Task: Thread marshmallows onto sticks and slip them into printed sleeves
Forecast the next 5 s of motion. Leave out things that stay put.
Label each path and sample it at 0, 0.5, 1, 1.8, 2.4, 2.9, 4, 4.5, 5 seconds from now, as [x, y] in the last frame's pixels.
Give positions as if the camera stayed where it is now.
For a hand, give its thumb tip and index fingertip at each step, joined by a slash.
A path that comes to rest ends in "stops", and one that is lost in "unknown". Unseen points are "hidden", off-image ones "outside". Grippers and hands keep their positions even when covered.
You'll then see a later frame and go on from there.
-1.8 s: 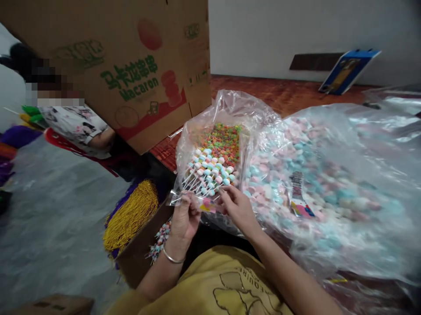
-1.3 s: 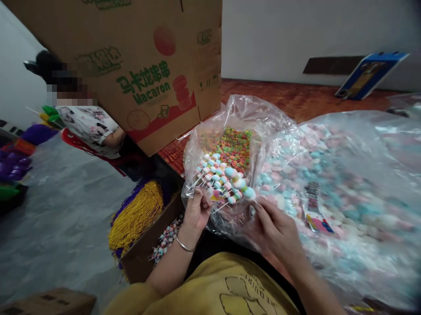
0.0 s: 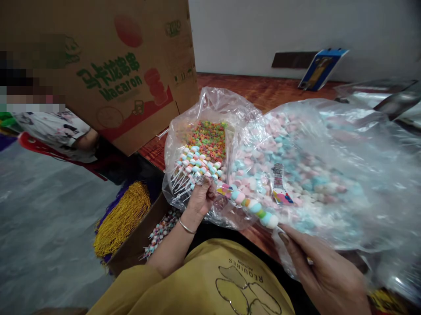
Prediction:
clear printed sleeve: [213, 185] [215, 189] [218, 187] [225, 186] [229, 184] [236, 185] [242, 184] [244, 188] [241, 185]
marshmallow skewer: [255, 207] [250, 208] [247, 210] [255, 206] [246, 202] [246, 202] [251, 200] [253, 201] hidden
left hand: [209, 177]/[207, 188] [215, 180]/[211, 185] [224, 180]/[218, 179] [231, 174]/[223, 171] [239, 175]/[234, 175] [246, 173]/[243, 181] [246, 174]/[249, 188] [251, 177]/[257, 189] [252, 172]/[247, 182]
right hand: [287, 244]/[276, 229] [282, 244]/[271, 228] [275, 238]/[268, 237] [280, 238]/[279, 239] [268, 229]/[256, 227] [260, 229]/[255, 228] [267, 220]/[259, 223] [262, 221]/[252, 225] unknown

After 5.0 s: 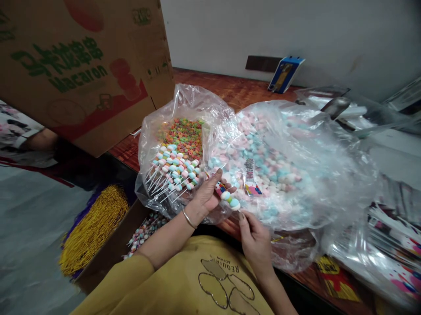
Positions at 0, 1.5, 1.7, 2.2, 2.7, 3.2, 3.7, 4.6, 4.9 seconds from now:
clear printed sleeve: [214, 181] [229, 181] [234, 181] [223, 179] [229, 180] [230, 181] [224, 181] [228, 184] [226, 186]
marshmallow skewer: hidden [234, 195] [238, 194] [229, 191] [232, 191] [234, 193] [226, 192] stops
left hand: [224, 169]/[220, 179] [237, 174]/[237, 182] [242, 181]/[243, 188] [228, 161]/[228, 167] [234, 166]/[236, 176] [232, 167]/[235, 179] [220, 160]/[227, 171] [229, 173]/[236, 182] [229, 172]/[230, 169]

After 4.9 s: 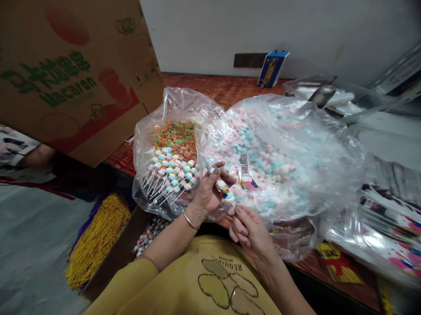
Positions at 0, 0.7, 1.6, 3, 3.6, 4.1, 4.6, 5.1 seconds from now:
clear printed sleeve: [220, 183] [221, 185] [221, 184] [227, 182] [230, 179] [223, 181] [226, 183] [227, 182]
marshmallow skewer: [223, 188] [224, 189] [224, 189] [229, 186] [232, 184] [227, 189] [227, 190] [227, 187]
left hand: [221, 168]/[223, 166] [222, 167]/[224, 177] [220, 168]/[224, 173] [232, 173]/[232, 175] [237, 177]/[231, 177] [224, 169]/[224, 178] [229, 171]/[228, 178] [228, 169]/[231, 175]
right hand: [234, 206]/[228, 214] [235, 206]/[229, 210] [235, 200]/[230, 209] [237, 202]/[231, 212] [243, 204]/[238, 205] [241, 204]/[235, 214] [235, 206]/[230, 214] [237, 208]/[233, 206]

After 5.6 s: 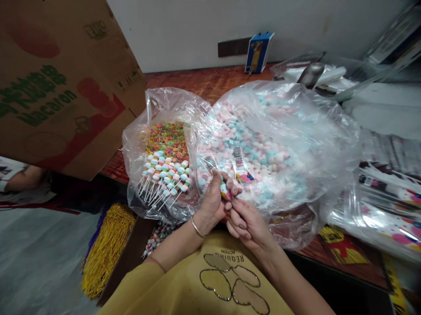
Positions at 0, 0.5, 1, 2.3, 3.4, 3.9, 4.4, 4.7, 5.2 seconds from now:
clear printed sleeve: [222, 184] [226, 169] [224, 169] [244, 176] [256, 190] [269, 198] [270, 193] [271, 188] [271, 180]
marshmallow skewer: [223, 187] [227, 171] [224, 169] [244, 179] [255, 191] [269, 198] [269, 193] [270, 188] [270, 181]
gold twist tie: hidden hidden hidden hidden [289, 220] [256, 203] [254, 206] [256, 205] [257, 195]
left hand: [216, 166]/[224, 176] [241, 181]/[240, 185] [244, 186]/[247, 191] [252, 200]/[252, 201] [246, 201]/[243, 203] [247, 201]/[251, 202] [248, 197]/[253, 196] [247, 195]/[253, 195] [262, 202]/[253, 200]
right hand: [231, 199]/[226, 209] [237, 197]/[231, 198] [241, 196]/[233, 196] [251, 203]/[248, 215] [295, 221]/[287, 212] [257, 205]/[258, 219] [256, 206]/[253, 213] [265, 203]/[255, 210] [258, 199]/[259, 201]

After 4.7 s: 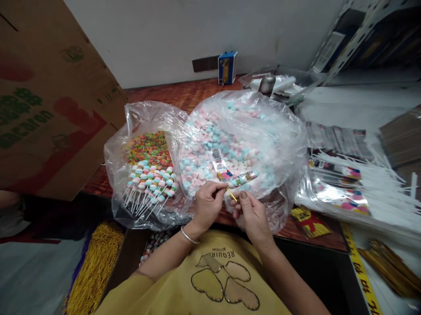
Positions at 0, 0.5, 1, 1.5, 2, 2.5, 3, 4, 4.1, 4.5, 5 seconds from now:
clear printed sleeve: [242, 179] [241, 173] [244, 175] [236, 171] [246, 191] [244, 190] [227, 188] hidden hidden hidden hidden
marshmallow skewer: [241, 179] [241, 173] [243, 176] [236, 173] [246, 191] [244, 190] [227, 190] hidden hidden hidden hidden
gold twist tie: [232, 196] [232, 187] [232, 190] [230, 186] [231, 194] [231, 196] [225, 202] hidden hidden hidden hidden
left hand: [225, 189]/[229, 188] [235, 192]/[230, 193] [233, 191]/[234, 191] [231, 188]/[234, 188] [230, 193]/[235, 197] [233, 213]/[242, 217] [225, 196]/[237, 190] [84, 229]/[90, 228] unknown
right hand: [238, 193]/[232, 201] [233, 191]/[236, 193] [237, 194]/[233, 195] [233, 190]/[232, 193] [232, 192]/[236, 199] [241, 193]/[243, 196] [231, 201]/[235, 208] [165, 258]/[165, 255] [181, 254]/[181, 252] [287, 235]/[282, 240] [312, 226]/[311, 224]

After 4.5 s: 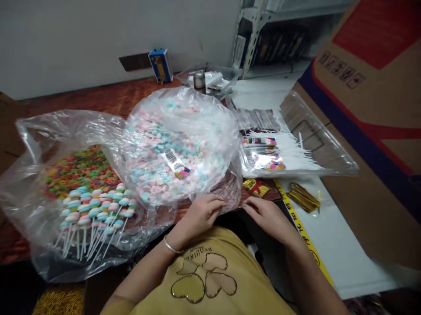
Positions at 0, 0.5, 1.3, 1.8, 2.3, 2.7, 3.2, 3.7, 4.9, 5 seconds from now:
large plastic bag of marshmallows: [183, 147] [189, 141] [182, 141] [185, 138] [185, 139] [187, 142] stops
left hand: [218, 207]/[228, 205] [207, 182]/[208, 178] [190, 174]/[186, 169] [195, 183]/[197, 178] [199, 181]/[192, 166] [246, 235]/[238, 240] [220, 227]/[222, 212] [169, 178]/[173, 173] [181, 177]/[185, 174] [176, 174]/[183, 170]
right hand: [243, 206]/[242, 212] [259, 191]/[258, 189] [230, 183]/[229, 171] [234, 197]/[225, 190] [232, 197]/[228, 197] [136, 312]/[132, 311] [132, 250]/[135, 278] [153, 182]/[149, 195] [184, 155]/[184, 156] [183, 163]/[184, 167]

